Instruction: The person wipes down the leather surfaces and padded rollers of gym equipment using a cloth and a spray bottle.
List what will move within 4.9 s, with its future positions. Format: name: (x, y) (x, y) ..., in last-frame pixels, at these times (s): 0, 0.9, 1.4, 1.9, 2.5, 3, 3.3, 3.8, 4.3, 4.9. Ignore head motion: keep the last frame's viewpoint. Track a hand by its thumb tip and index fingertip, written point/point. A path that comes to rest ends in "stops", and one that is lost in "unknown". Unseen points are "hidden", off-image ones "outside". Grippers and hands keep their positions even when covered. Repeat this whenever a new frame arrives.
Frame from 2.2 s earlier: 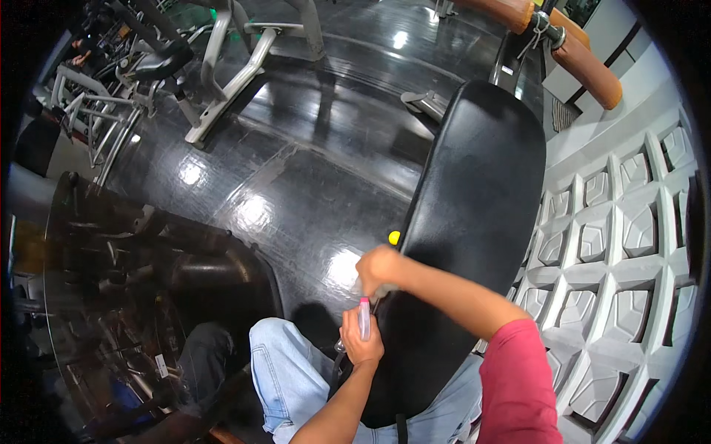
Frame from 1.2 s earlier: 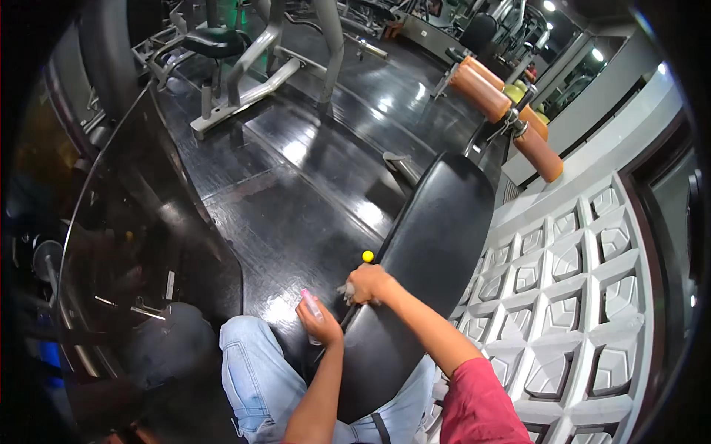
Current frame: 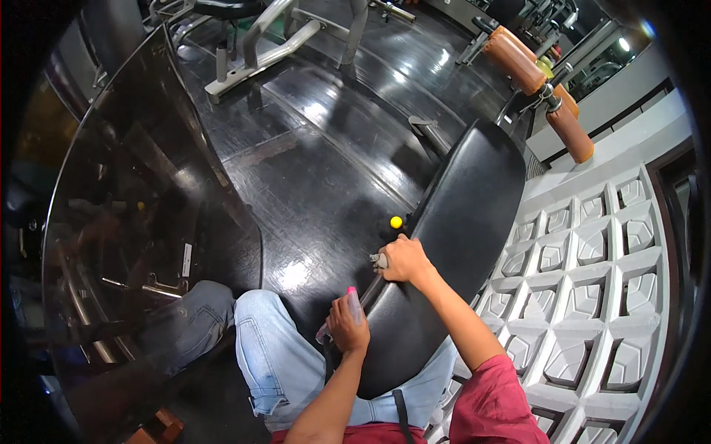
gray cleaning cloth: (380, 262) (398, 311) (403, 318) (398, 326) (424, 323) (415, 336) (432, 331) (450, 320) (431, 331) (419, 357)
right hand: (380, 274)/(385, 262) (399, 318)/(397, 301) (402, 323)/(405, 309) (396, 329)/(399, 318) (420, 326)/(425, 315) (413, 340)/(419, 328) (425, 335)/(438, 326) (452, 315)/(459, 313) (439, 323)/(435, 321) (423, 351)/(429, 350)

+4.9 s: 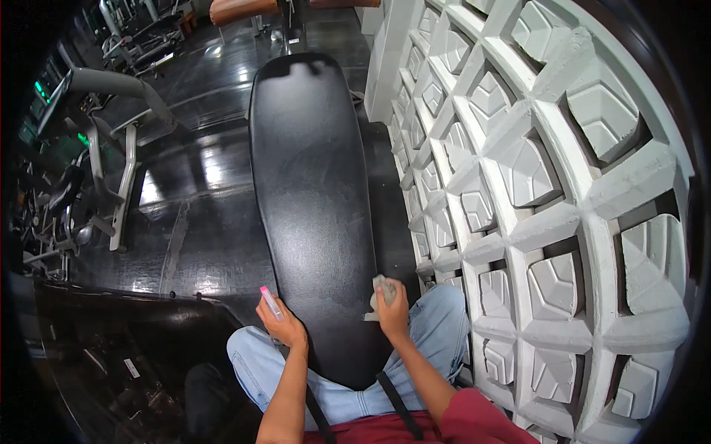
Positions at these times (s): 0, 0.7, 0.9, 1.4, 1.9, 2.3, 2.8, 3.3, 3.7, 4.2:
clear spray bottle with pink nozzle: (272, 307) (272, 305) (269, 306) (272, 323) (273, 315) (275, 333) (281, 340) (291, 345) (291, 340) (269, 380)
gray cleaning cloth: (381, 294) (359, 277) (348, 301) (353, 314) (341, 331) (330, 334) (324, 340) (320, 333) (318, 297) (307, 302)
left hand: (275, 298)/(267, 294) (275, 295)/(267, 293) (270, 295)/(265, 294) (306, 306)/(297, 319) (284, 301)/(279, 301) (275, 321)/(271, 320) (278, 330)/(276, 332) (289, 332)/(283, 333) (288, 328)/(283, 329) (266, 360)/(277, 367)
right hand: (378, 287)/(386, 280) (360, 292)/(359, 270) (353, 310)/(352, 292) (352, 324)/(351, 309) (346, 333)/(339, 319) (335, 333)/(325, 323) (332, 335)/(318, 324) (328, 332)/(309, 319) (324, 307)/(306, 292) (317, 312)/(298, 301)

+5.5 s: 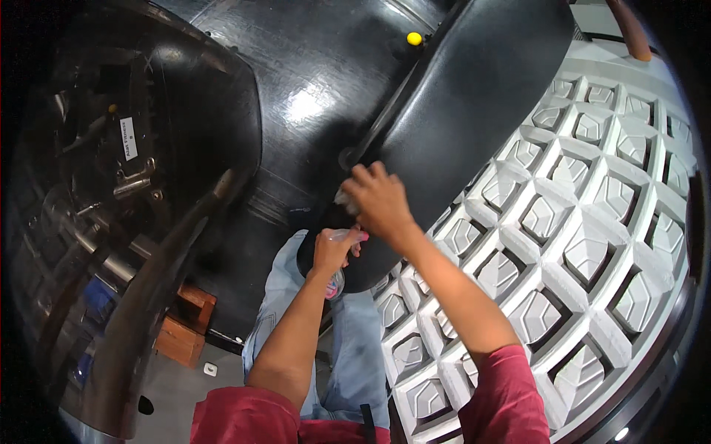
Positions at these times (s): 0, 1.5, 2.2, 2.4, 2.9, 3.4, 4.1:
clear spray bottle with pink nozzle: (336, 259) (321, 252) stops
gray cleaning cloth: (348, 199) (412, 198) (392, 240) (408, 234) (399, 254) (397, 251) (340, 275)
left hand: (358, 232)/(357, 246) (339, 208)/(341, 225) stops
right hand: (361, 209)/(349, 187) (408, 209)/(408, 199) (387, 243)/(396, 233) (406, 228)/(415, 221) (404, 244)/(408, 241) (401, 244)/(403, 243) (346, 267)/(342, 267)

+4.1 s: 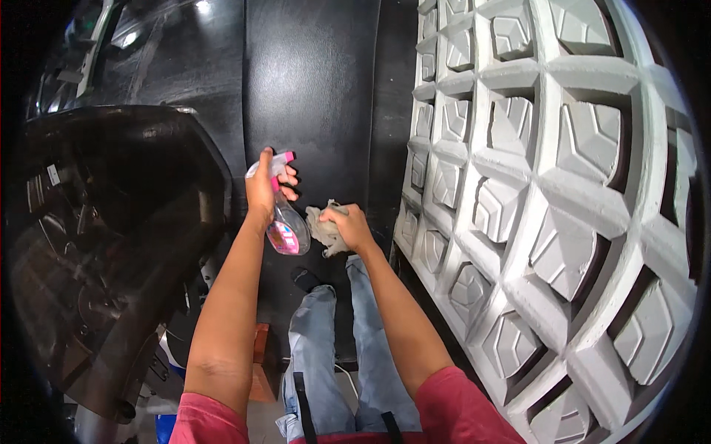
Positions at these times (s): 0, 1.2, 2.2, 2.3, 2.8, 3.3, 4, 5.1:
clear spray bottle with pink nozzle: (282, 205) (305, 236) (305, 240) (304, 240) (305, 240) (306, 241) (307, 247) (316, 253)
gray cleaning cloth: (327, 228) (359, 202) (335, 192) (338, 155) (331, 128) (306, 135) (275, 186) hidden
left hand: (269, 146)/(290, 167) (284, 188)/(309, 203) (286, 194)/(309, 211) (287, 193)/(310, 210) (289, 194)/(311, 211) (292, 194)/(314, 210) (294, 196)/(315, 212) (299, 205)/(309, 213)
right hand: (326, 213)/(328, 219) (362, 187)/(359, 186) (349, 202)/(332, 180) (348, 172)/(335, 148) (339, 153)/(322, 132) (315, 151)/(297, 134) (287, 185)/(275, 183) (247, 189)/(247, 182)

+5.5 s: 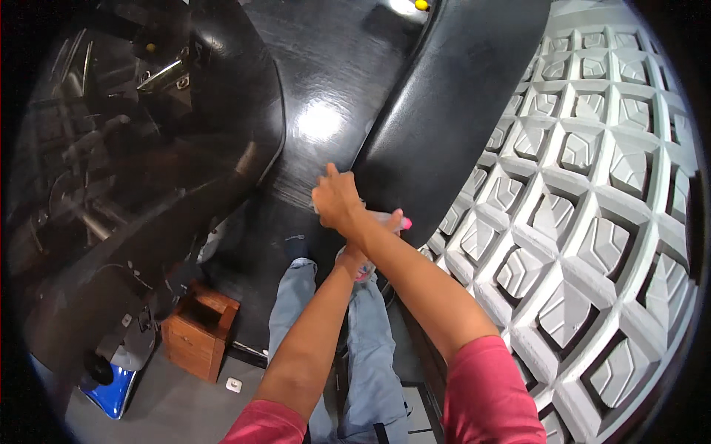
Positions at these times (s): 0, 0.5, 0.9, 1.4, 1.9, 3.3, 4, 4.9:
clear spray bottle with pink nozzle: (369, 240) (296, 270) (326, 249) (316, 238) (317, 237) (310, 232) (259, 280) (255, 319)
gray cleaning cloth: hidden (353, 199) (389, 188) (388, 200) (416, 207) (377, 258) (332, 242) (356, 221)
left hand: (393, 215)/(388, 228) (314, 247)/(311, 260) (366, 234)/(357, 244) (374, 247)/(357, 255) (374, 246)/(346, 247) (362, 244)/(329, 230) (274, 261)/(274, 280) (269, 303)/(270, 318)
right hand: (322, 213)/(319, 202) (361, 214)/(351, 190) (389, 206)/(386, 186) (394, 216)/(394, 199) (413, 223)/(419, 204) (391, 252)/(384, 248) (347, 242)/(337, 236) (352, 233)/(362, 218)

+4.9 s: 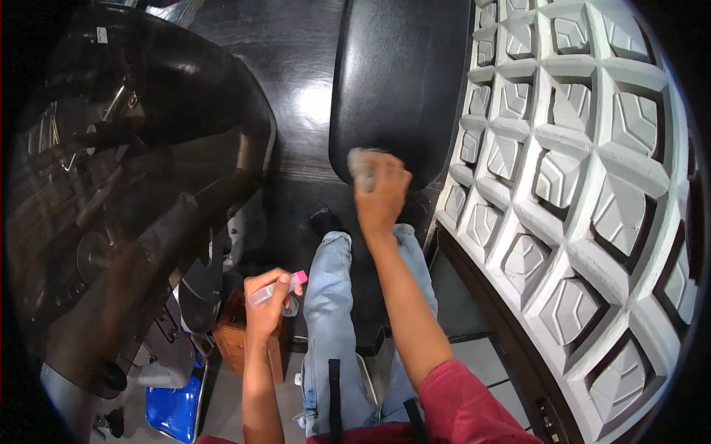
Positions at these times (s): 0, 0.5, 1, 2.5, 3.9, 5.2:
clear spray bottle with pink nozzle: (279, 294) (285, 321) (317, 421) hidden hidden hidden
gray cleaning cloth: (363, 166) (461, 193) (477, 287) (530, 189) hidden hidden
left hand: (288, 274)/(296, 290) (302, 298)/(307, 312) (367, 409)/(348, 402) unknown
right hand: (364, 181)/(368, 161) (456, 197)/(467, 186) (504, 267)/(479, 245) (603, 146)/(501, 106) unknown

